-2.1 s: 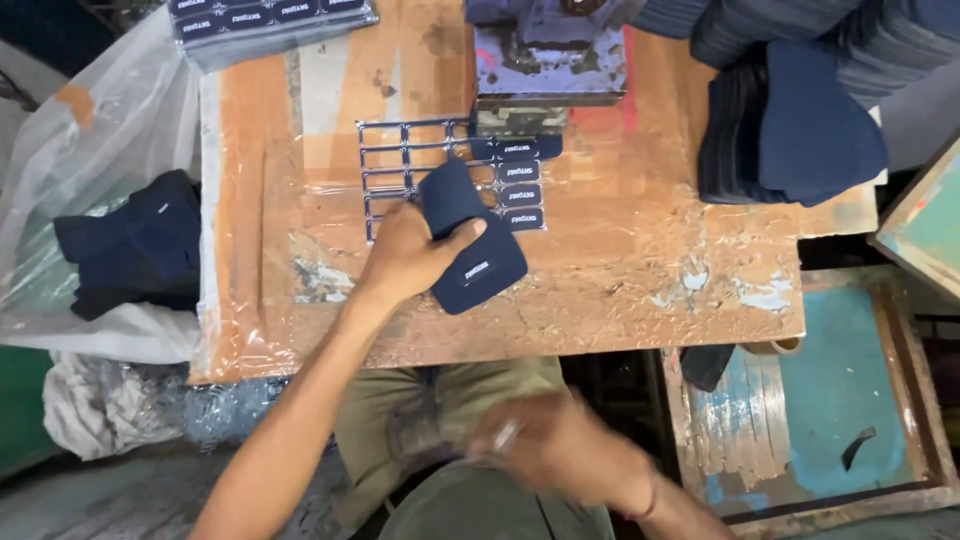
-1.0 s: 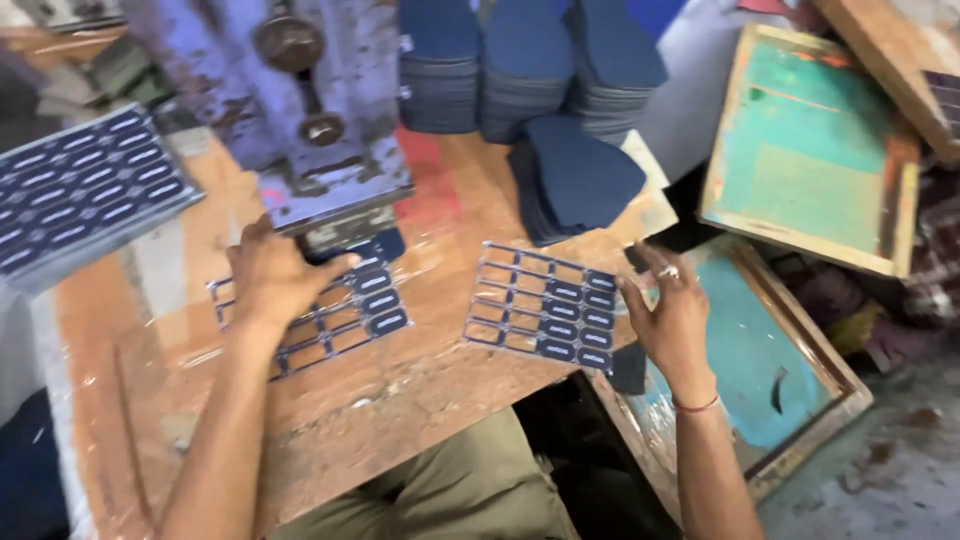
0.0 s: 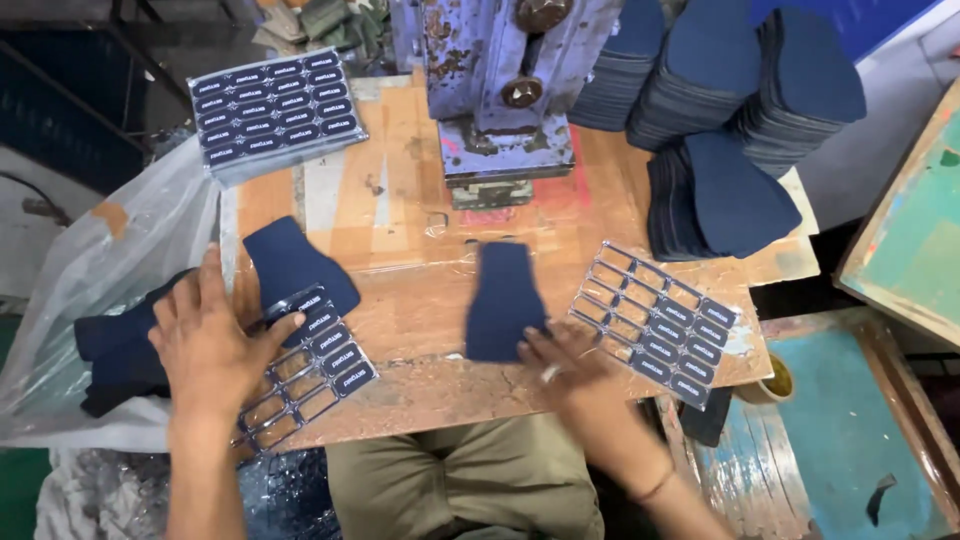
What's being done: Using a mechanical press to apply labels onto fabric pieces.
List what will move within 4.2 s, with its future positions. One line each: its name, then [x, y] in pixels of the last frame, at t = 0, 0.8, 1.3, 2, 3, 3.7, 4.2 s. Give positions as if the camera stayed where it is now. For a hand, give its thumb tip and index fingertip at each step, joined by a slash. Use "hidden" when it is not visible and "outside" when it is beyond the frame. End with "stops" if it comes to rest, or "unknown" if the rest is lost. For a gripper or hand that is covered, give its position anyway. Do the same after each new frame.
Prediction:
clear sheet of navy labels, mostly used: [293, 378] [275, 369] [275, 369] [275, 369] [275, 369] [234, 406] [426, 384]
clear sheet of navy labels, half used: [651, 322] [651, 322] [699, 364] [466, 227] [466, 228] [477, 231] [477, 231]
navy fabric piece: [297, 273] [297, 273] [297, 273] [297, 273] [297, 273] [206, 313] [443, 287]
navy fabric piece: [506, 303] [498, 214] stops
left hand: [301, 324]/[226, 269] [490, 281]/[477, 234] [480, 284]/[464, 235] [459, 270]/[457, 234] [455, 270]/[456, 236] [228, 342]/[195, 334] [461, 293]/[461, 285]
right hand: [543, 376]/[528, 346] [512, 296]/[519, 240] [741, 370]/[738, 354] [527, 237]/[536, 195] [527, 241]/[542, 200] [585, 336]/[582, 318] [475, 321]/[470, 298]

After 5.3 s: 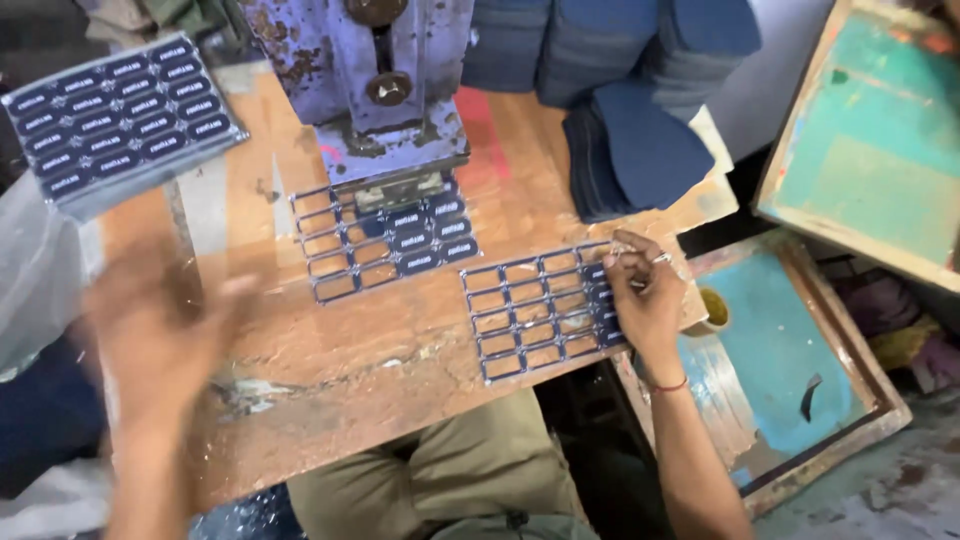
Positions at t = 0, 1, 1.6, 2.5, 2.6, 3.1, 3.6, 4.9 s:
clear sheet of navy labels, mostly used: [547, 310] [599, 295] [599, 295] [599, 295] [599, 295] [663, 296] [293, 313] [322, 240]
clear sheet of navy labels, half used: [386, 235] [207, 396] [168, 404] [183, 387] stops
navy fabric piece: [398, 214] [160, 323] [142, 321] stops
navy fabric piece: [653, 144] [622, 145] [423, 285] [394, 198] stops
left hand: [235, 289]/[162, 258] [178, 392]/[180, 387] [148, 392]/[47, 353] [400, 272]/[378, 220] [402, 273]/[380, 222] [409, 275]/[384, 224] [402, 294]/[363, 232] [374, 269]/[364, 229]
right hand: [608, 257]/[618, 234] [640, 195]/[635, 169] [456, 383]/[457, 328] [410, 259]/[415, 215] [407, 258]/[413, 224] [713, 312]/[718, 314] [392, 283]/[383, 281] [417, 236]/[421, 202]

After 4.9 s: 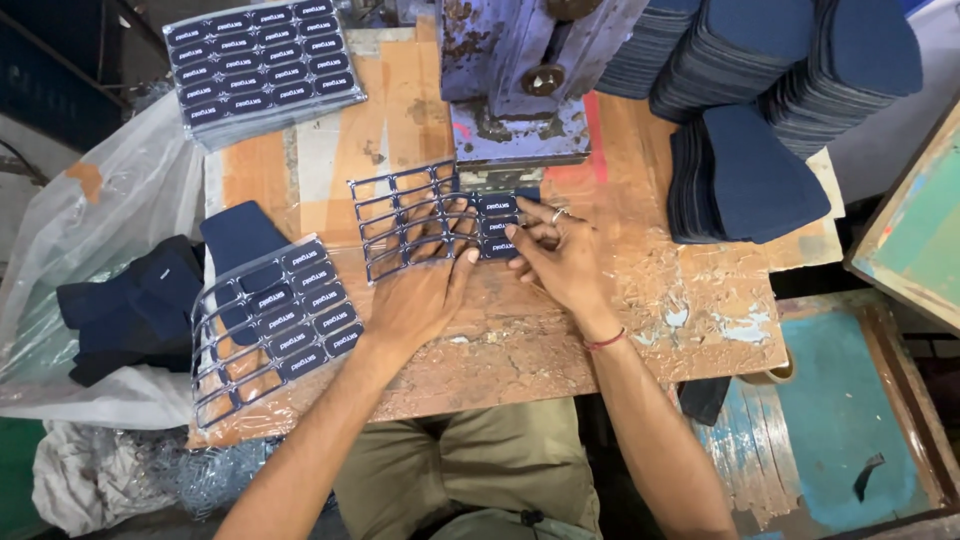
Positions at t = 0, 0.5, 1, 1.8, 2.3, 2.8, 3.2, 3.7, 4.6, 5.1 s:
clear sheet of navy labels, mostly used: [438, 222] [448, 211] [448, 211] [448, 211] [432, 200] [359, 301] [285, 349] [275, 342] stops
clear sheet of navy labels, half used: [276, 330] [258, 342] [491, 331] [623, 290] [669, 280] [676, 316] [676, 316] [676, 316] [735, 326] [474, 266]
navy fabric piece: [255, 262] [230, 288] [476, 282] [320, 276] hidden hidden hidden hidden hidden hidden
navy fabric piece: [502, 198] [502, 198] [502, 198] [502, 198] [498, 147] [368, 197] [298, 258] stops
navy fabric piece: [761, 172] [761, 172] [761, 172] [761, 172] [769, 176] [776, 179] [746, 178] [516, 213] [504, 187] [504, 187]
left hand: [471, 257]/[467, 217] [255, 309]/[179, 273] [452, 280]/[391, 209] [391, 315]/[391, 283] [500, 186]/[442, 134] [377, 248]/[356, 243] [300, 316]/[276, 309] [423, 278]/[386, 217] [502, 268]/[482, 207] [487, 279]/[474, 210]
right hand: [512, 232]/[520, 200] [586, 320]/[584, 292] [525, 294]/[520, 279] [669, 289]/[679, 264] [730, 274]/[743, 258] [768, 254]/[779, 202] [766, 233]/[770, 211] [515, 329]/[545, 261] [785, 344]/[815, 345] [547, 282]/[540, 244]

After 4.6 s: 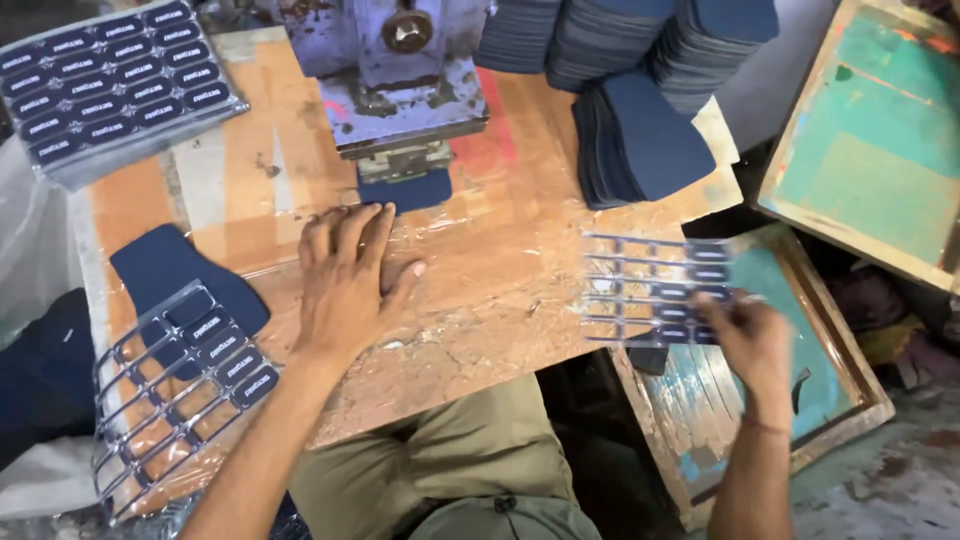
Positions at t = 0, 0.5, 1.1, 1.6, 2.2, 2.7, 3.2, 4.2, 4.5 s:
clear sheet of navy labels, mostly used: [183, 396] [183, 396] [183, 396] [183, 396] [183, 396] [372, 390] [397, 433] [578, 295] [594, 290]
clear sheet of navy labels, half used: [657, 289] [390, 272] [384, 185] [383, 185] [386, 174] [386, 174] [386, 174] [385, 196] [394, 208]
navy fabric piece: [186, 294] [186, 294] [186, 294] [186, 294] [186, 294] [352, 309] [351, 315] hidden hidden
left hand: [420, 270]/[387, 209] [408, 283]/[380, 214] [396, 254]/[377, 212] [402, 257]/[378, 213] [291, 283]/[267, 248] [381, 308]/[361, 317] [378, 286]/[356, 297] [416, 207]/[348, 123] [393, 193]/[366, 117]
right hand: [702, 299]/[729, 296] [468, 277]/[456, 239] [455, 195]/[464, 147] [459, 193]/[467, 153] [495, 247]/[496, 205] [417, 327]/[409, 292] [469, 429]/[468, 420] [629, 243]/[641, 246] [664, 239]/[666, 229]

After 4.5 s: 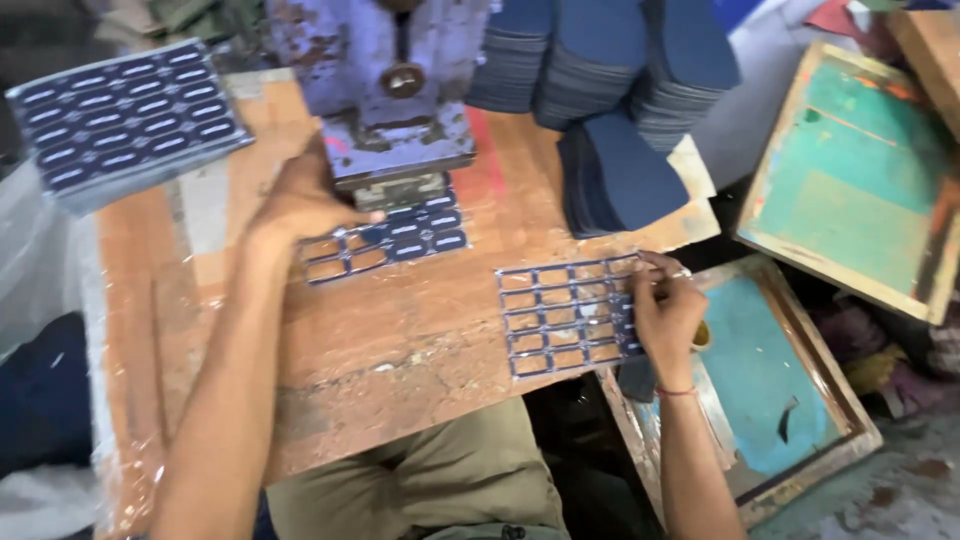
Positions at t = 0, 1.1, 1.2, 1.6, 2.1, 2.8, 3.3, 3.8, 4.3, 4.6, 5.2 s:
clear sheet of navy labels, mostly used: [578, 314] [571, 307] [571, 307] [571, 307] [571, 307] [280, 268] [349, 233] [339, 218] [334, 223] [332, 225] [338, 214]
clear sheet of navy labels, half used: [382, 233] [177, 387] [169, 385] [169, 385] [169, 385] [169, 385] [169, 385] [169, 385] [169, 385] [169, 385] [124, 411]
navy fabric piece: [393, 214] [143, 342] [137, 339] [137, 339] [137, 339] [137, 339] [137, 339] [137, 339] [137, 339] [137, 339] [89, 379]
navy fabric piece: [633, 171] [418, 292] [412, 291] [400, 206] stops
left hand: [382, 218]/[357, 147] [156, 377]/[63, 340] [208, 343]/[107, 289] [396, 280]/[373, 228] [398, 284]/[373, 229] [390, 300]/[379, 257] [381, 272]/[370, 251] [387, 266]/[375, 237] [386, 268]/[372, 237] [388, 270]/[372, 237] [120, 407]/[71, 406]
right hand: [643, 264]/[645, 254] [463, 371]/[455, 336] [428, 395]/[436, 321] [416, 275]/[421, 221] [579, 329]/[622, 283] [379, 266]/[366, 253] [436, 254]/[437, 220] [428, 235]/[430, 213] [423, 237]/[427, 214] [423, 237]/[425, 216] [508, 328]/[503, 307]

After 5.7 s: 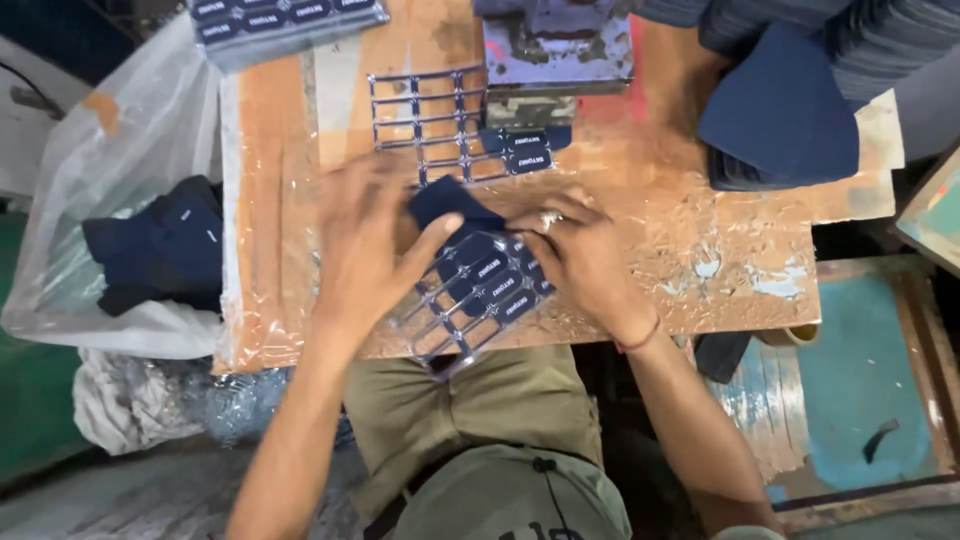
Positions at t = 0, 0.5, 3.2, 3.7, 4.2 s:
clear sheet of navy labels, half used: [468, 297] [632, 393] [603, 245] [611, 250] [691, 286]
left hand: [456, 222]/[409, 176] [518, 280]/[510, 234] unknown
right hand: [523, 237]/[517, 224] [667, 354]/[662, 351] [864, 351]/[895, 346] [622, 304]/[642, 269] [729, 202]/[788, 143]

